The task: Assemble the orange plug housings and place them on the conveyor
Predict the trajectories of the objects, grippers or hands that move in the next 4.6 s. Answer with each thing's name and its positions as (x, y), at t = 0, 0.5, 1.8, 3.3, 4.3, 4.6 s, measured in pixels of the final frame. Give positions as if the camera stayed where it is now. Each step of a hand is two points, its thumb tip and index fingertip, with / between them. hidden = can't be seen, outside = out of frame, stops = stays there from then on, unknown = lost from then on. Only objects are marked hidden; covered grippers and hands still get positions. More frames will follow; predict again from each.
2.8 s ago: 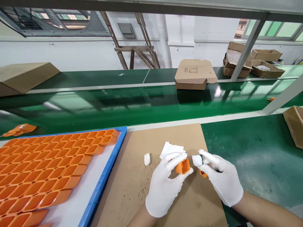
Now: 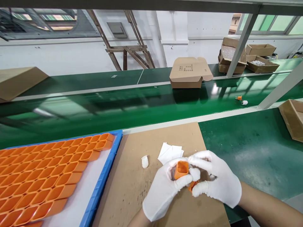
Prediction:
orange plug housing: (182, 170) (178, 168) (182, 168) (187, 174) (186, 174) (182, 167)
white circuit module wired to orange plug cap: (194, 177) (192, 177) (198, 167) (194, 172) (191, 174) (195, 168)
metal tweezers: hidden hidden (217, 172) hidden (217, 181) (220, 172)
left hand: (194, 174)/(192, 165) (191, 170)/(188, 162) (186, 172)/(186, 156) (186, 174)/(193, 161) (187, 173)/(191, 160) (185, 168)/(185, 158)
right hand: (190, 189)/(188, 163) (187, 192)/(189, 160) (200, 166)/(196, 156) (202, 173)/(191, 165) (200, 170)/(194, 176) (203, 163)/(199, 166)

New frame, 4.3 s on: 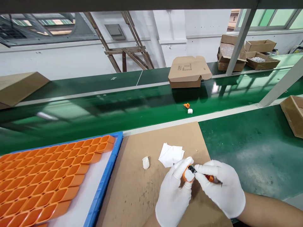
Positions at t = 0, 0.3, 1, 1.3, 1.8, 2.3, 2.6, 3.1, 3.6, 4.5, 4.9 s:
orange plug housing: (186, 175) (183, 167) (180, 168) (177, 166) (180, 168) (179, 172) (181, 172) (182, 173) (186, 177) (186, 173) (186, 174)
white circuit module wired to orange plug cap: (191, 174) (196, 168) (194, 177) (194, 171) (195, 178) (197, 166) (197, 170) (192, 174) (194, 176) (193, 171) (197, 172)
metal tweezers: (217, 181) (221, 171) hidden hidden hidden (217, 166) (214, 170) (212, 178) (215, 182) (205, 178) hidden
left hand: (187, 173)/(192, 161) (185, 169)/(185, 159) (192, 166)/(191, 165) (190, 164)/(188, 159) (192, 168)/(190, 162) (188, 173)/(185, 158) (181, 171)/(185, 157) (181, 173)/(190, 160) (183, 175)/(195, 159) (184, 177)/(194, 160) (186, 174)/(192, 158)
right hand: (200, 170)/(194, 176) (204, 163)/(199, 167) (201, 172)/(187, 157) (194, 176)/(186, 154) (193, 172)/(187, 161) (196, 163)/(194, 155) (196, 169)/(193, 159) (197, 171)/(188, 165) (203, 173)/(190, 167) (192, 173)/(187, 164) (192, 174)/(186, 164)

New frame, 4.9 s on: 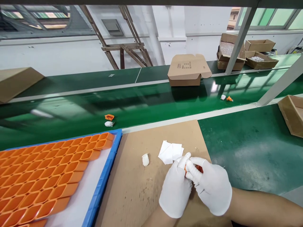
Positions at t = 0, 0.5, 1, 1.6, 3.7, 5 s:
orange plug housing: (186, 171) (187, 171) (190, 181) (189, 172) (190, 180) (184, 168)
white circuit module wired to orange plug cap: (196, 168) (194, 174) (199, 186) (191, 170) (198, 196) (194, 158)
left hand: (185, 170)/(191, 155) (186, 170)/(193, 157) (193, 177)/(200, 165) (184, 172)/(194, 158) (196, 178)/(194, 163) (186, 175)/(190, 160)
right hand: (191, 170)/(186, 161) (195, 169)/(188, 164) (190, 177)/(190, 186) (196, 172)/(196, 172) unknown

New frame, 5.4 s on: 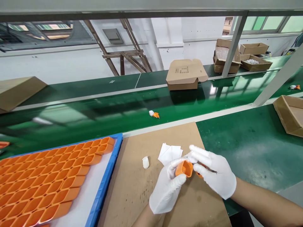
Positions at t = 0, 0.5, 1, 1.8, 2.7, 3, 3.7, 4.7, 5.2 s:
orange plug housing: (184, 169) (178, 171) (178, 174) (181, 175) (181, 175) (182, 176) (181, 165) (187, 170) (189, 179)
white circuit module wired to orange plug cap: (196, 168) (201, 157) (199, 171) (193, 173) (193, 175) (193, 176) (192, 165) (197, 182) (194, 190)
metal tweezers: (210, 169) (219, 164) (222, 174) (214, 177) hidden hidden hidden (213, 194) (206, 200)
left hand: (185, 175)/(192, 164) (183, 181)/(183, 162) (184, 185)/(178, 165) (189, 184)/(186, 165) (189, 184)/(187, 166) (189, 184)/(187, 167) (189, 171)/(184, 157) (193, 175)/(188, 160) (194, 180)/(192, 169)
right hand: (195, 165)/(188, 152) (201, 158)/(197, 151) (201, 172)/(202, 161) (198, 175)/(194, 164) (194, 176)/(187, 178) (195, 177)/(186, 178) (195, 175)/(187, 157) (189, 174)/(189, 176) (186, 179)/(186, 178)

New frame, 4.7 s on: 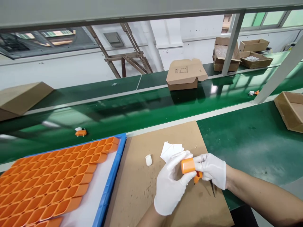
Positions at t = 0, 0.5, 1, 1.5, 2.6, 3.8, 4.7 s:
orange plug housing: (188, 166) (190, 173) (178, 158) (182, 161) (187, 167) (180, 160) (182, 161)
white circuit module wired to orange plug cap: (197, 177) (195, 184) (186, 162) (190, 163) (195, 169) (187, 161) (189, 164)
metal tweezers: (213, 188) (206, 193) (208, 149) (192, 152) (194, 159) (189, 162) (188, 164)
left hand: (193, 171)/(189, 156) (195, 175)/(192, 164) (181, 162)/(182, 150) (186, 164)/(187, 152) (193, 171)/(193, 169) (172, 163)/(183, 150) (176, 163)/(184, 150)
right hand: (189, 169)/(190, 171) (187, 174)/(187, 173) (199, 148)/(194, 147) (200, 149)/(193, 150) (200, 159)/(194, 159) (204, 162)/(195, 161) (198, 162)/(192, 163)

